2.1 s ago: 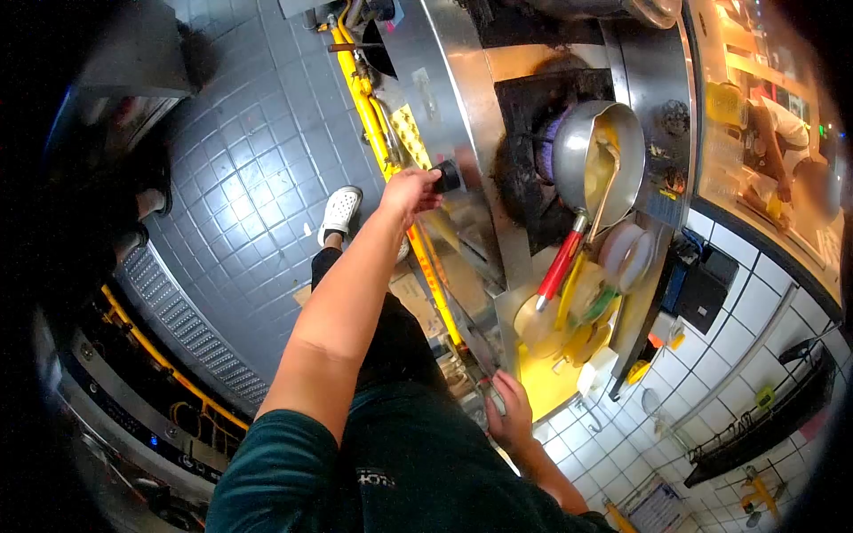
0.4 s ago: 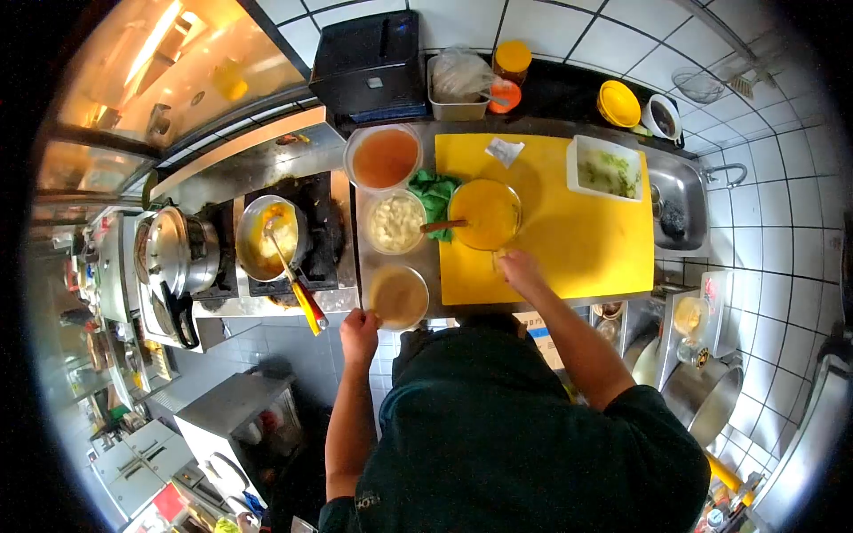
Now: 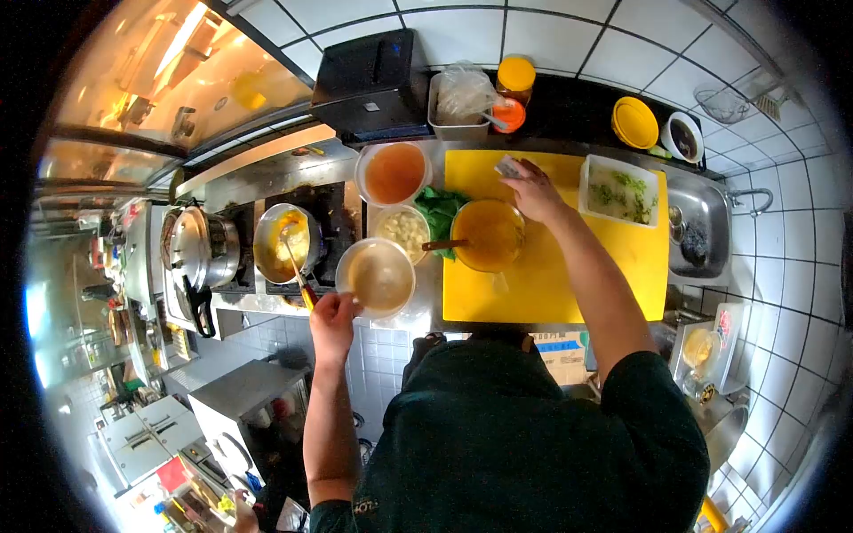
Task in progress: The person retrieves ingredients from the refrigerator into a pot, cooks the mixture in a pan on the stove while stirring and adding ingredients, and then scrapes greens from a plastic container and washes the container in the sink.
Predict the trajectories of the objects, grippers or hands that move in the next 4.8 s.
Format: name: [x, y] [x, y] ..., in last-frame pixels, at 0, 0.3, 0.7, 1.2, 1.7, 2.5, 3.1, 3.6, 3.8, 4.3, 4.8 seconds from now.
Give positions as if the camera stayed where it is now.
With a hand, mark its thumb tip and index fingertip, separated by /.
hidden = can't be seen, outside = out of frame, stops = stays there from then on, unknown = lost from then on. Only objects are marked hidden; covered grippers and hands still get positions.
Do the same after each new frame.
round clear plastic tub of beige liquid: [376, 277] [411, 215] [461, 175] [500, 176] [505, 163] stops
small plastic wrapper: [509, 168] [531, 170] [583, 252] [594, 308] hidden hidden hidden hidden hidden hidden hidden
left hand: [349, 297]/[353, 303] [379, 231]/[379, 243] [427, 184]/[427, 192] [475, 187]/[462, 186] [486, 176]/[459, 159] [342, 461]/[325, 447] [414, 510]/[413, 508] [495, 495]/[495, 496] [488, 489]/[492, 490] [399, 479]/[399, 476] [433, 478]/[434, 475]
right hand: [519, 188]/[504, 175] [538, 186]/[535, 178] [587, 247]/[585, 239] [603, 289]/[598, 294] [596, 266]/[588, 261] [310, 414]/[312, 428] [335, 477]/[326, 461] [344, 484]/[333, 471] [343, 483]/[329, 470] [360, 462]/[347, 446] [356, 468]/[343, 453]

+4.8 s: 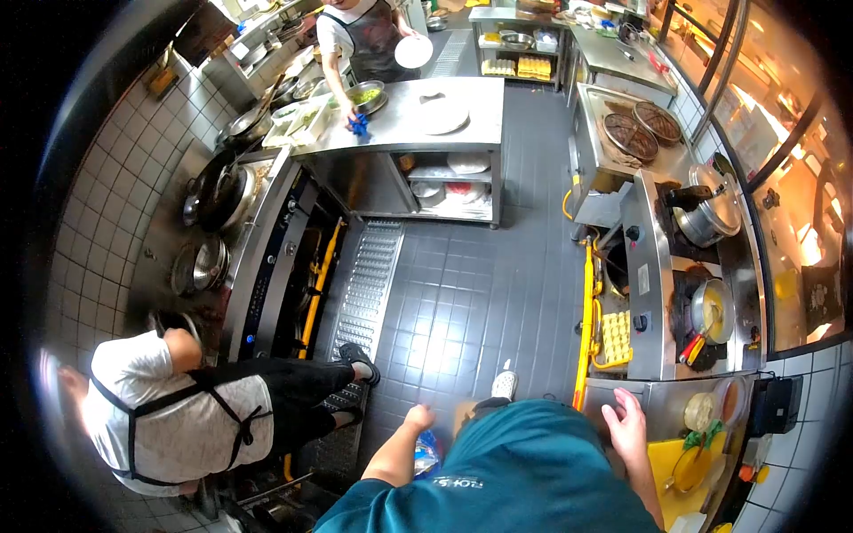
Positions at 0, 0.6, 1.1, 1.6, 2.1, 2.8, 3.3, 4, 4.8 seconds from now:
left hand: [435, 412]/[429, 407] [427, 417]/[420, 410] [324, 346]/[303, 336] [476, 406]/[473, 398] [508, 346]/[503, 342] [545, 392]/[539, 383] [593, 391]/[592, 380] [632, 393]/[634, 381] [665, 354]/[669, 348]
right hand: [606, 410]/[617, 392] [601, 400]/[611, 381] [599, 392]/[608, 372] [649, 422]/[663, 409] [731, 443]/[738, 438] [702, 410]/[702, 403] [717, 415]/[715, 408] [713, 412]/[712, 413] [707, 415]/[706, 414]

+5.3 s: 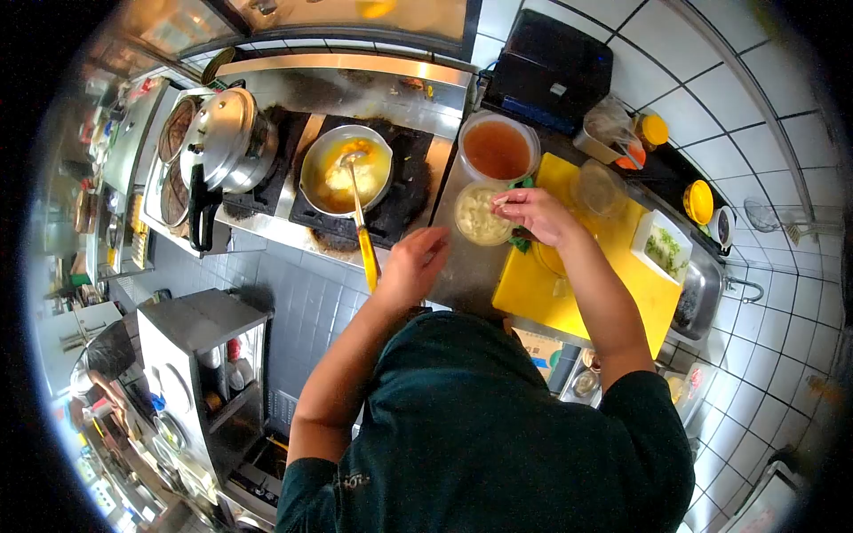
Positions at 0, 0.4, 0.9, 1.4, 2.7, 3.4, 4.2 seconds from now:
left hand: [443, 249]/[444, 230] [481, 209]/[484, 192] [369, 180]/[370, 173] [327, 178]/[330, 173] [391, 230]/[393, 216] [457, 214]/[457, 206] [454, 226]/[456, 215]
right hand: [505, 205]/[495, 201] [488, 201]/[477, 197] [380, 178]/[374, 177] [342, 168]/[341, 166] [492, 219]/[486, 209] [481, 213]/[484, 209] [485, 210]/[484, 213]

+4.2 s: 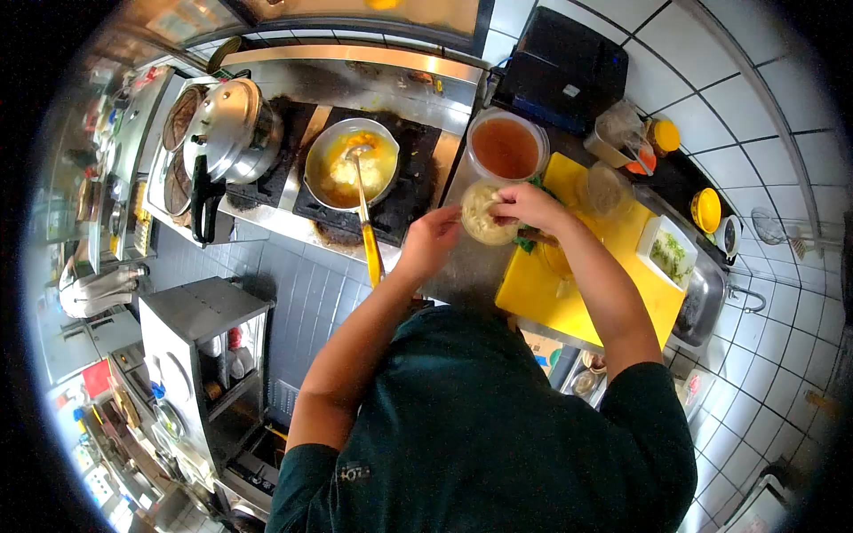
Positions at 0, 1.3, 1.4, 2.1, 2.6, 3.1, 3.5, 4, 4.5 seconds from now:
left hand: [459, 226]/[462, 214] [361, 179]/[360, 162] [349, 179]/[349, 166] [335, 172]/[341, 161] [328, 165]/[326, 160] [319, 172]/[320, 167] [323, 182]/[327, 173] [314, 172]/[317, 167] [311, 158]/[311, 149]
right hand: [492, 210]/[490, 213] [368, 165]/[357, 171] [359, 165]/[348, 171] [351, 156]/[344, 160] [347, 157]/[342, 160] [333, 159]/[324, 162] [334, 159]/[323, 158] [324, 165]/[320, 170] [322, 148]/[319, 147]

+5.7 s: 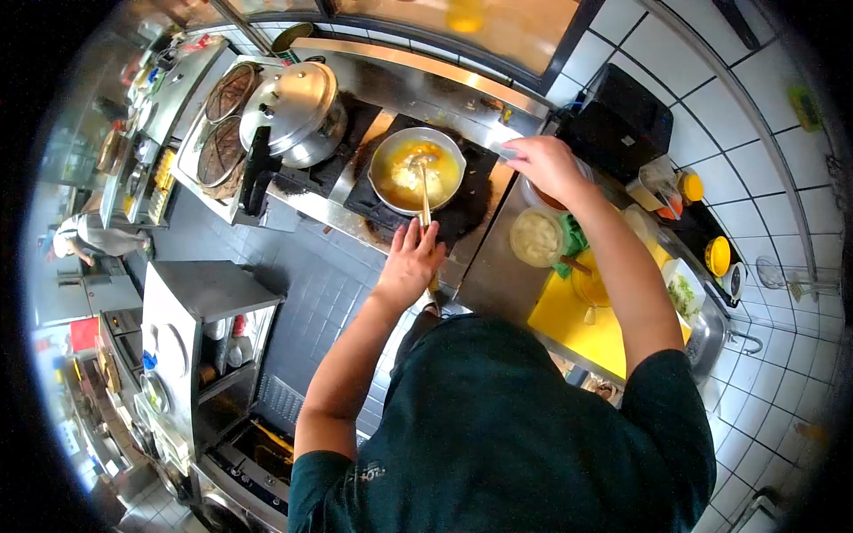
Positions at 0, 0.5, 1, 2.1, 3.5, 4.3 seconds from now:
metal ladle with yellow handle: [426, 216] [409, 246] [412, 216] [418, 230] [384, 232] [416, 237]
left hand: [427, 259]/[440, 239] [413, 280]/[421, 259] [425, 261]/[428, 227] [419, 275]/[428, 255] [380, 246]/[383, 235] [416, 274]/[418, 251]
right hand: [512, 159]/[504, 147] [545, 206]/[543, 189] [449, 261]/[460, 258] [440, 255]/[446, 273] stops

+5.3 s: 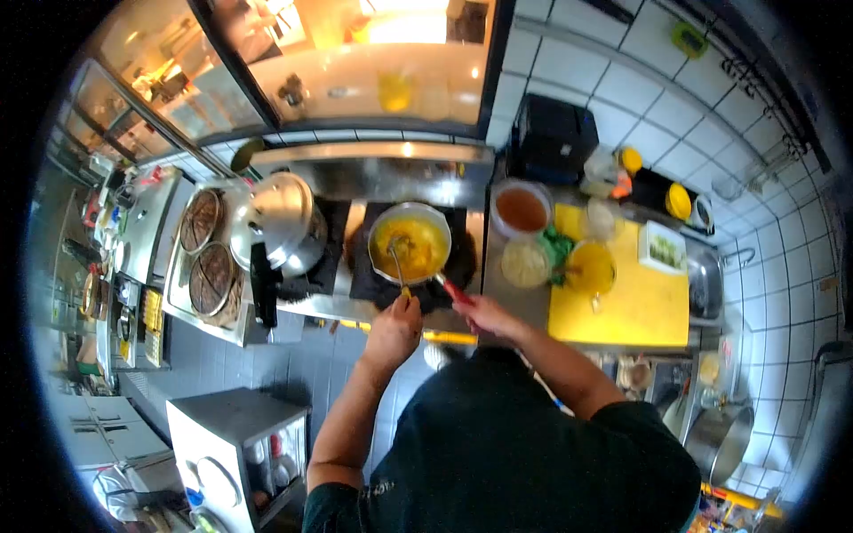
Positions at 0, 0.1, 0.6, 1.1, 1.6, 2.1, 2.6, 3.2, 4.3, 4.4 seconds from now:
metal ladle with yellow handle: [403, 285] [416, 297] [442, 287] [457, 286] [457, 286] [457, 286] hidden hidden hidden hidden
clear cup with wooden spoon: hidden hidden hidden hidden hidden hidden hidden [691, 365] [665, 380] [661, 382]
left hand: [418, 319]/[416, 311] [431, 327]/[431, 318] [471, 310]/[470, 295] [604, 384]/[614, 353] [631, 378]/[643, 353] [657, 331]/[662, 312] [664, 320]/[663, 302] stops
right hand: [455, 306]/[460, 313] [454, 306]/[461, 315] [566, 358]/[565, 363] [605, 439]/[606, 441] [549, 487]/[556, 485] [647, 410]/[638, 410] [679, 378]/[681, 373] [693, 377]/[693, 371] [659, 390]/[657, 386] [656, 392]/[654, 389]

